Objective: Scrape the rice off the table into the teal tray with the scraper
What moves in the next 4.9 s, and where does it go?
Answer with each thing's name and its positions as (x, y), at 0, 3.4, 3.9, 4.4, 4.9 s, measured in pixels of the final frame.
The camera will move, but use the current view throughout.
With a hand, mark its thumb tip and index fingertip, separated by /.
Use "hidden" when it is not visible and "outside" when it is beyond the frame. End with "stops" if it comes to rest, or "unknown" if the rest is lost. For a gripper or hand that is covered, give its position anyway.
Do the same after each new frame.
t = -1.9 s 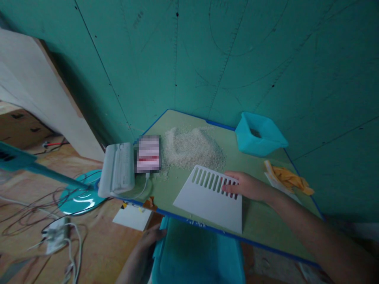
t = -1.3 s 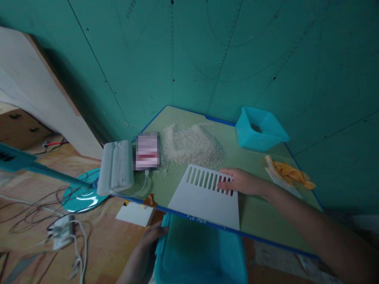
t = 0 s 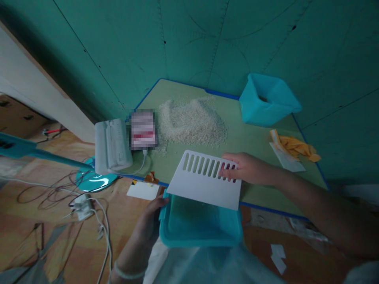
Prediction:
white slotted scraper: (207, 179) (198, 106) (195, 116) (193, 127) (198, 122)
shallow teal tray: (201, 221) hidden hidden (195, 208) (193, 217)
pile of white rice: (191, 123) (191, 123) (183, 127) (181, 134) (185, 144)
right hand: (218, 176)/(224, 175) (219, 120)/(210, 115) (215, 135)/(206, 132) (210, 147)/(202, 145) (213, 137)/(208, 135)

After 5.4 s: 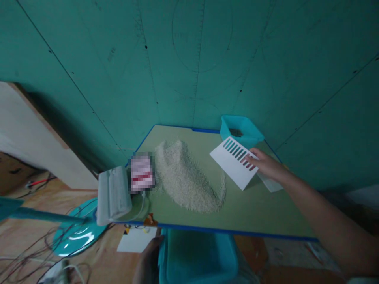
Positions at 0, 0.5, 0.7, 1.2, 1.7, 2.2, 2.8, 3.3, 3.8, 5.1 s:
white slotted scraper: (236, 162) (226, 179) (225, 185) (225, 202) (232, 220) (239, 173) (239, 167) (221, 180) (219, 192) (229, 171)
left hand: (166, 238)/(161, 240) (170, 237)/(168, 245) (170, 236)/(168, 245) (169, 234)/(166, 238) (170, 233)/(168, 234) (168, 235)/(165, 240) (169, 234)/(165, 245) (166, 236)/(166, 244) unknown
right hand: (243, 157)/(245, 158) (236, 176)/(238, 178) (234, 183)/(235, 184) (233, 200)/(236, 201) (243, 220)/(243, 221) (250, 174)/(252, 173) (249, 165)/(249, 165) (230, 177)/(231, 177) (228, 191)/(231, 192) (240, 169)/(241, 170)

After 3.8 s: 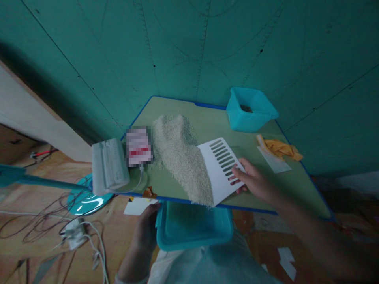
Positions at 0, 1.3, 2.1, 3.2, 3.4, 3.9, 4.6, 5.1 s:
white slotted scraper: (219, 170) (232, 149) (214, 164) (227, 173) (239, 165) (220, 171) (216, 186) (222, 192)
right hand: (230, 169)/(232, 170) (245, 148)/(246, 149) (222, 163)/(224, 164) (242, 176)/(244, 177) (252, 165)/(254, 165) (233, 169)/(235, 172) (228, 185)/(230, 188) (239, 203)/(237, 202)

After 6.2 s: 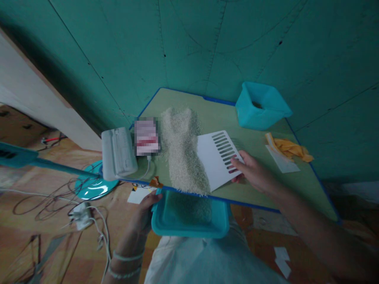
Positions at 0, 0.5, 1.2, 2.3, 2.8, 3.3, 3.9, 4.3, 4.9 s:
white slotted scraper: (219, 159) (218, 173) (222, 180) (216, 168) (218, 182) (224, 181) (196, 163) (190, 155) (196, 165)
pile of white rice: (184, 151) (183, 152) (181, 150) (183, 150) (182, 152) (178, 148) (178, 148) (178, 148) (173, 145)
right hand: (229, 159)/(232, 161) (227, 173)/(230, 174) (240, 191)/(240, 191) (228, 167)/(228, 169) (233, 186)/(230, 184) (244, 194)/(238, 189) (232, 159)/(224, 160) (213, 141)/(206, 144) (215, 153)/(208, 158)

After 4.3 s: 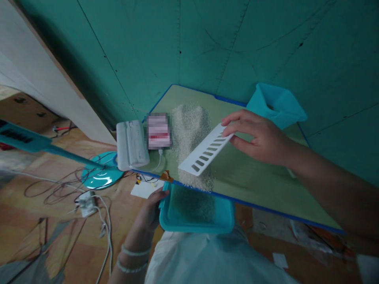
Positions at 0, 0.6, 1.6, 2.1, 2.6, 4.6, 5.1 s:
white slotted scraper: (205, 150) (210, 160) (223, 165) (243, 145) (249, 157) (226, 184) (234, 169)
pile of white rice: (189, 138) (188, 140) (190, 144) (191, 148) (191, 148) (192, 144) (191, 140)
left hand: (172, 193)/(174, 191) (172, 193)/(175, 190) (168, 191)/(169, 184) (171, 192)/(171, 190) (176, 189)/(177, 186) unknown
right hand: (230, 138)/(222, 140) (230, 150)/(224, 154) (247, 155)/(239, 157) (268, 144)/(267, 142) (269, 155)/(267, 154) (246, 186)/(243, 190) (258, 178)/(253, 182)

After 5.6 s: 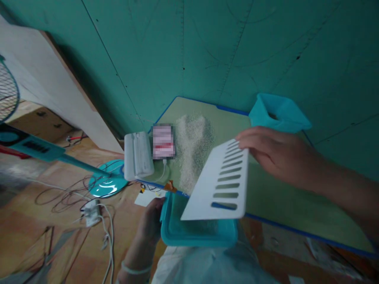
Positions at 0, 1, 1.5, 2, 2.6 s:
white slotted scraper: (219, 181) (187, 147) (185, 150) (189, 148) (203, 148)
pile of white rice: (192, 150) (192, 150) (186, 182) (188, 181) (186, 167)
left hand: (168, 202)/(163, 208) (166, 202)/(162, 208) (165, 202)/(167, 202) (166, 203)/(170, 204) (168, 203)/(166, 212)
right hand: (248, 148)/(236, 151) (187, 124)/(183, 129) (185, 128)/(179, 133) (188, 129)/(185, 133) (203, 131)/(200, 134)

